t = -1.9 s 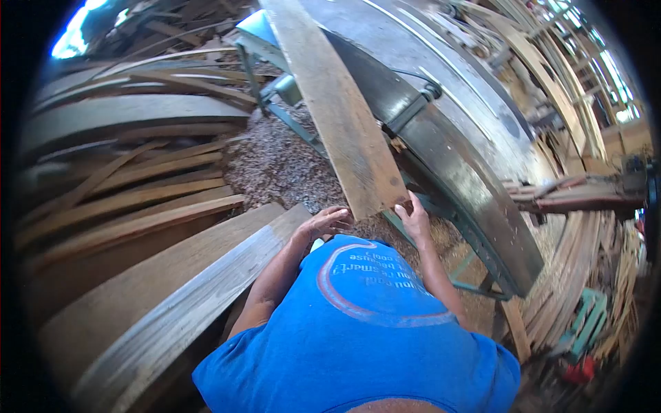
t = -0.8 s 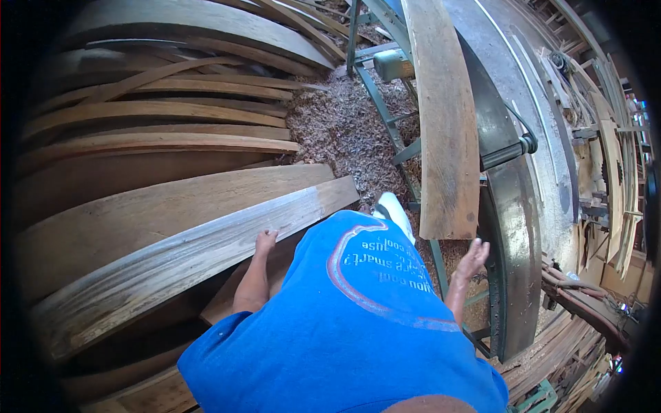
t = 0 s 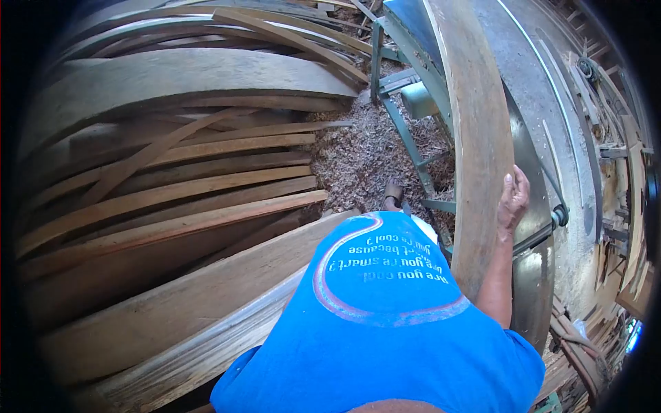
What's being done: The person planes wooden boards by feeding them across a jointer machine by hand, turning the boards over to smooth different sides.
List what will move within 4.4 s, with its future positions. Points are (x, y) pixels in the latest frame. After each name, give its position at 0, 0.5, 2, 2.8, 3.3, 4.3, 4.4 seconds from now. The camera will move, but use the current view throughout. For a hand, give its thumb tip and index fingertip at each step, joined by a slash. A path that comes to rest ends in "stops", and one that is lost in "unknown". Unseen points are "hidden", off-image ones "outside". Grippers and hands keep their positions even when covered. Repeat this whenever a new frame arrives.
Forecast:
long wide wooden board: (479, 134) (473, 92) (449, 13) (451, 15) (456, 17) (453, 20) (447, 16)
green handwheel with crank handle: hidden hidden (413, 15) (405, 22) (405, 19) (383, 23) (393, 22)
left hand: (313, 280)/(306, 282) (317, 210)/(317, 215) outside (402, 10)/(404, 13) (399, 6)/(403, 7) (384, 6)/(385, 9) (385, 9)/(387, 9)
right hand: (512, 175)/(516, 166) (477, 123)/(479, 116) (453, 19)/(467, 19) stops

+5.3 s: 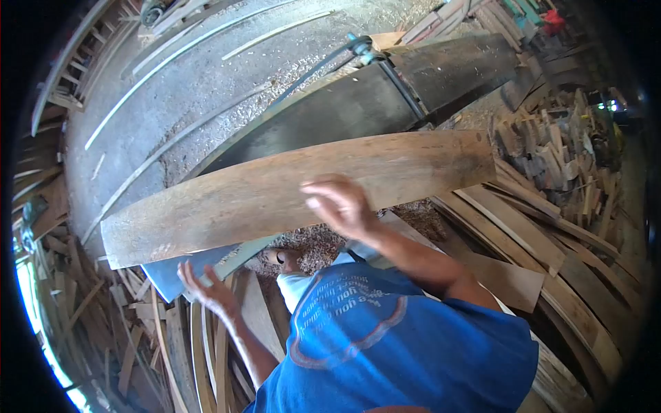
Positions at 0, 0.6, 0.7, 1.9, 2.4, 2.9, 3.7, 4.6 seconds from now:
long wide wooden board: (294, 191) (332, 189) (306, 200) (182, 213) (176, 213) (181, 200) (174, 223) (203, 207)
green handwheel with crank handle: hidden hidden hidden (178, 258) (175, 248) (159, 268) (165, 271) hidden
left hand: (205, 266)/(186, 262) (264, 235)/(239, 233) (241, 251)/(223, 251) (163, 263)/(168, 261) (159, 257)/(165, 256) (137, 263)/(142, 268) (153, 274)/(160, 271) (165, 265)/(170, 265)
right hand: (313, 200)/(308, 190) (441, 170)/(433, 163) (402, 182)/(393, 176) (181, 221)/(174, 199) (182, 222)/(176, 197) (180, 223)/(175, 198) (181, 221)/(176, 197) (185, 220)/(181, 192)

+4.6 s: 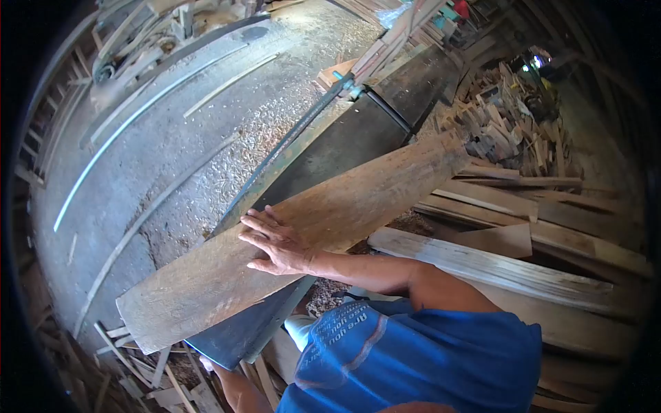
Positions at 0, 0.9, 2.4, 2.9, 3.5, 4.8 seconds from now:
long wide wooden board: (294, 235) (409, 176) (418, 168) (435, 152) (479, 116) (468, 80)
left hand: (196, 337)/(201, 335) (383, 222)/(368, 216) (393, 217)/(380, 212) (404, 194)/(385, 194) (471, 136)/(453, 141) (462, 96)/(450, 100)
right hand: (251, 265)/(242, 235) (457, 152)/(464, 144) (458, 134)/(448, 139) (469, 125)/(461, 125) (494, 101)/(487, 103) (479, 66)/(473, 67)

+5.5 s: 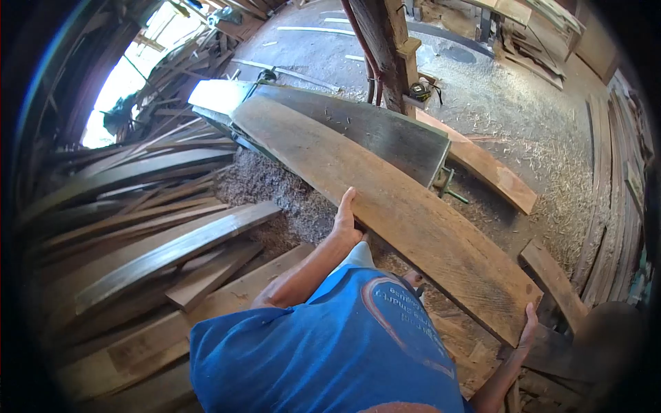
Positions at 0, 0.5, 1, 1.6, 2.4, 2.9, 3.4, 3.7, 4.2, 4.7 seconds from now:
long wide wooden board: (372, 191) (391, 153) (407, 170) (426, 190) (408, 183) (406, 187) (409, 179) (426, 195) (438, 208) (445, 202)
left hand: (355, 187)/(366, 188) (417, 165)/(381, 164) (446, 222)/(428, 202) (402, 300)/(397, 302) (516, 230)/(506, 218) (506, 243)/(504, 226) (491, 276)/(479, 264) (479, 276)/(469, 264) (473, 271)/(464, 263) (488, 279)/(468, 274)
right hand: (531, 304)/(524, 295) (553, 283)/(557, 270) (576, 276)/(575, 267) (551, 300)/(562, 267) (546, 300)/(555, 261) (547, 292)/(555, 255) (531, 257)/(519, 242) (526, 260)/(512, 247) (525, 260)/(509, 250) (527, 260)/(513, 254)

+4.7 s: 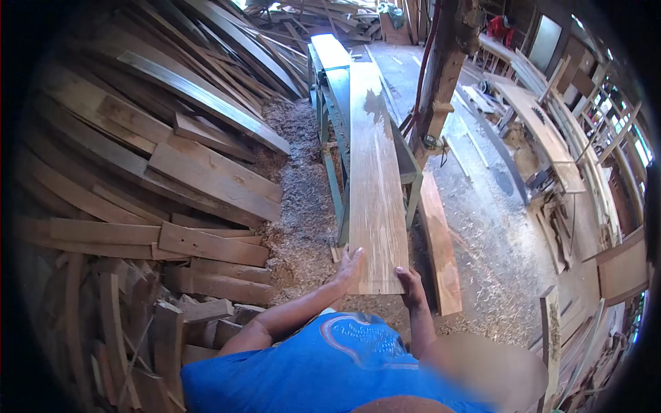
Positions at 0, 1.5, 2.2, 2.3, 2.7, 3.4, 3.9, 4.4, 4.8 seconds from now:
long wide wooden board: (374, 170) (379, 155) (356, 102) (349, 91) (333, 77) (344, 73) (340, 67) (333, 58) (326, 54)
left hand: (361, 251)/(352, 246) (392, 250)/(410, 261) (302, 295)/(298, 299) (301, 302)/(298, 307) (300, 255)/(297, 262) (295, 244)/(292, 252) (315, 180)/(315, 185) (330, 121)/(330, 129) (337, 118)/(333, 123)
right hand: (400, 270)/(395, 264) (406, 275)/(428, 247) (381, 172)/(398, 153) (372, 150)/(387, 132) (358, 122)/(373, 108) (357, 118)/(371, 104) (351, 107)/(365, 93) (343, 89)/(356, 78) (337, 74)/(348, 65)

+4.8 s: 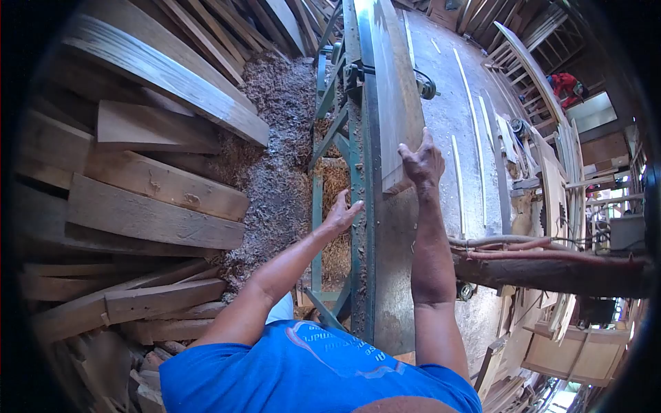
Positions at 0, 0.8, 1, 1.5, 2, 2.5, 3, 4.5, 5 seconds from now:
long wide wooden board: (398, 77) (386, 50) (385, 48) (382, 35) (379, 23) (375, 17) (390, 61) (418, 320) (416, 248)
left hand: (361, 204)/(349, 195) (356, 206)/(354, 207) (356, 207)/(354, 209) (356, 208)/(355, 210) (356, 211)/(356, 211) (357, 206)/(355, 207) (351, 203)/(349, 201) (386, 412)/(407, 409) (390, 372)/(414, 365)
right hand: (403, 147)/(429, 130) (394, 81)/(416, 71) (392, 70)/(413, 61) (388, 46)/(406, 39) (386, 28)/(403, 28) (387, 41)/(403, 40) (405, 154)/(431, 138) outside (393, 402)/(421, 388)

